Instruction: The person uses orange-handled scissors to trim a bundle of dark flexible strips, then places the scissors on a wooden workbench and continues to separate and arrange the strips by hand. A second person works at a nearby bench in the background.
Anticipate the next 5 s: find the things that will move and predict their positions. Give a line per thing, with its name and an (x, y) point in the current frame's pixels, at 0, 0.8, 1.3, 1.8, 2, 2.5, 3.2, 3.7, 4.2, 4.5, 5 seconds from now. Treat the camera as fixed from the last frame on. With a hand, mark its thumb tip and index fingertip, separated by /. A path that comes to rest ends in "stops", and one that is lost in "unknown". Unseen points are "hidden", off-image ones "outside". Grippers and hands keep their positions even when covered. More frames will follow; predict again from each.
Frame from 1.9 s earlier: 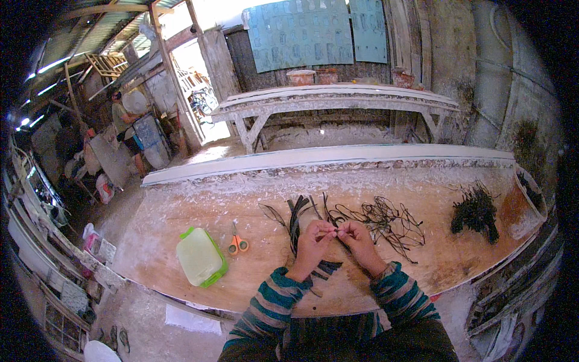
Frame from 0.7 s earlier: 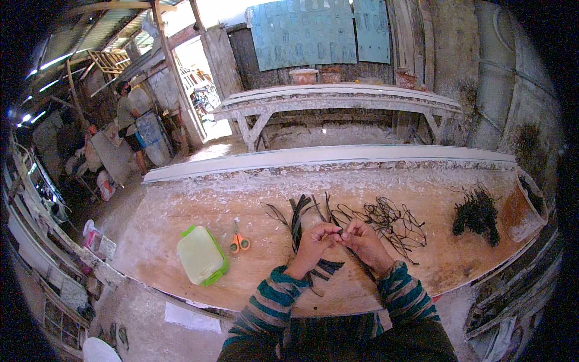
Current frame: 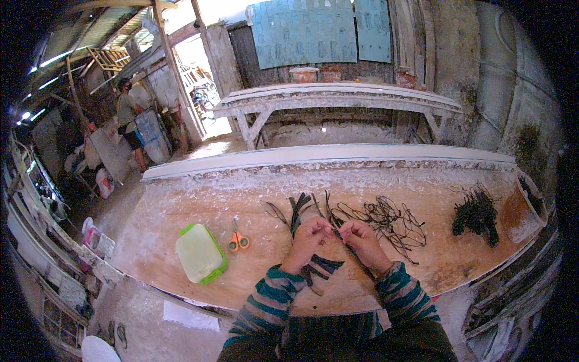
dark flexible strip: (336, 231) (339, 235) (339, 234) (341, 220) (343, 223) (336, 219) (352, 232) (324, 227) (335, 230) (346, 225) (353, 229)
left hand: (331, 231)/(332, 229) (334, 237)/(336, 235) (334, 237)/(335, 227) (331, 233)/(334, 224) (330, 230)/(333, 225) (323, 222)/(324, 226) (350, 243)/(345, 244) (311, 218)/(310, 215) (327, 225)/(326, 224) (338, 233)/(338, 232) (347, 243)/(343, 239)
right hand: (342, 235)/(340, 232) (340, 236)/(345, 234) (345, 232)/(348, 233) (350, 224)/(346, 215) (352, 223)/(348, 217) (354, 226)/(347, 219) (364, 215)/(364, 208) (341, 240)/(341, 242) (347, 241)/(350, 236) (352, 226)/(357, 223) (367, 210)/(365, 206)

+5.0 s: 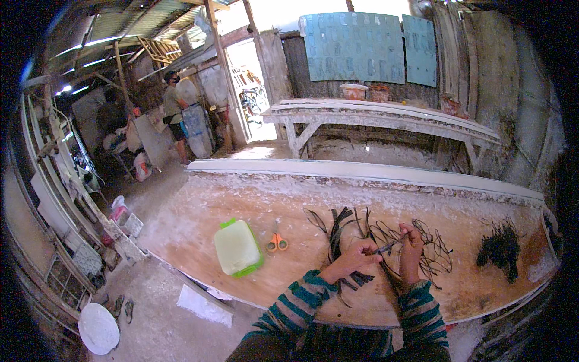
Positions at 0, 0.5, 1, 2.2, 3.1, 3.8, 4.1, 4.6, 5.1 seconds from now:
dark flexible strip: (387, 246) (356, 240) (367, 242) (391, 252) (353, 244) (374, 247) (385, 253) (389, 252) (365, 235)
left hand: (380, 258)/(377, 255) (348, 228)/(349, 227) (359, 237)/(360, 234) (386, 270)/(382, 269) (347, 229)/(347, 226) (367, 245)/(366, 244) (382, 260)/(380, 260) (385, 268)/(376, 264) (352, 229)/(346, 228)
right hand: (403, 230)/(401, 227) (369, 260)/(365, 258) (376, 255)/(378, 257) (401, 236)/(403, 235) (365, 266)/(364, 262) (381, 251)/(388, 250) (387, 243)/(391, 243) (394, 234)/(391, 234) (379, 247)/(381, 246)

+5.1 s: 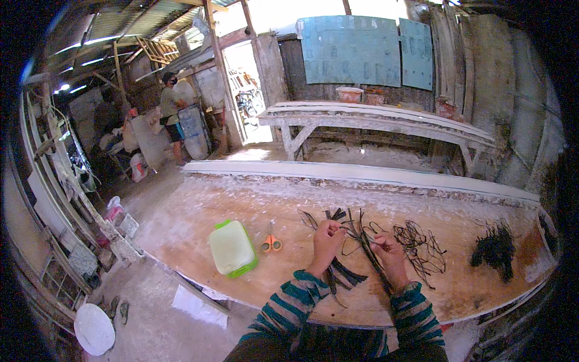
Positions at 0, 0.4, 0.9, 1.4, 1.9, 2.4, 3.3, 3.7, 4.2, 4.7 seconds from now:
dark flexible strip: (358, 236) (353, 245) (365, 248) (378, 252) (381, 254) (363, 236) (363, 247) (381, 251) (380, 250) (371, 236)
left hand: (345, 230)/(340, 229) (343, 230)/(343, 230) (357, 238)/(355, 238) (374, 260)/(369, 261) (380, 271)/(370, 267) (349, 232)/(344, 232) (357, 242)/(357, 240) (375, 262)/(374, 265) (376, 269)/(375, 267) (355, 234)/(356, 236)
right hand: (372, 247)/(374, 246) (363, 260)/(362, 259) (372, 255)/(374, 255) (381, 244)/(384, 242) (386, 238)/(385, 232) (375, 245)/(375, 245) (363, 257)/(369, 256) (382, 238)/(387, 243) (384, 236)/(384, 236) (385, 239)/(388, 239)

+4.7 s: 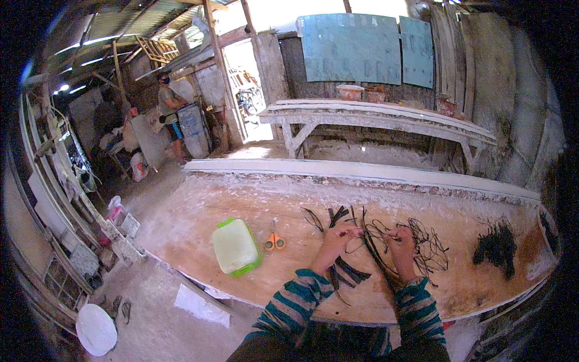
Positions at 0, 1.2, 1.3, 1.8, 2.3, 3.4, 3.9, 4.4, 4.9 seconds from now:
dark flexible strip: (374, 233) (355, 238) (359, 236) (413, 235) hidden hidden hidden hidden hidden
dark flexible strip: (377, 259) (377, 259) (377, 259) (377, 259) (376, 251) (377, 248) (370, 244) (369, 235) (382, 215)
left hand: (358, 232)/(359, 233) (340, 225)/(341, 227) (341, 224)/(341, 225) (339, 222)/(340, 217) (347, 229)/(349, 223) (360, 246)/(366, 235) (354, 237)/(361, 229) (332, 220)/(335, 212) (335, 221)/(339, 215)
right hand: (388, 237)/(390, 236) (370, 251)/(373, 252) (377, 243)/(379, 244) (410, 228)/(413, 224) (376, 260)/(379, 256) (374, 251)/(376, 248) (373, 250)/(371, 243) (386, 244)/(384, 248) (422, 223)/(415, 216)

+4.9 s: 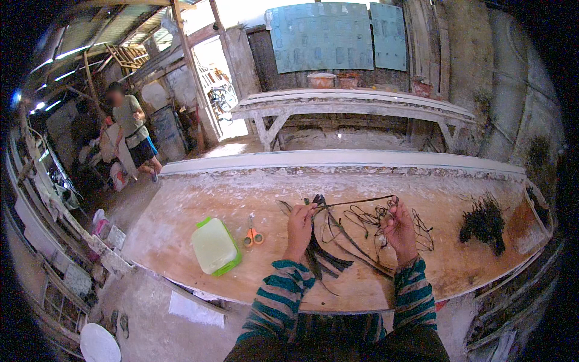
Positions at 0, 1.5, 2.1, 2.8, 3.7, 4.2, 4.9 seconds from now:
dark flexible strip: (356, 201) (347, 208) (348, 223) (337, 220) (336, 216) (342, 203) (352, 205)
left hand: (312, 211)/(315, 204) (346, 232)/(346, 234) (345, 230)/(347, 232) (343, 227)/(344, 232) (342, 225)/(344, 231) (343, 227)/(346, 228) (344, 228)/(349, 228)
right hand: (401, 205)/(394, 199) (352, 236)/(351, 236) (352, 236)/(353, 233) (349, 237)/(351, 236) (349, 236)/(353, 233) stops

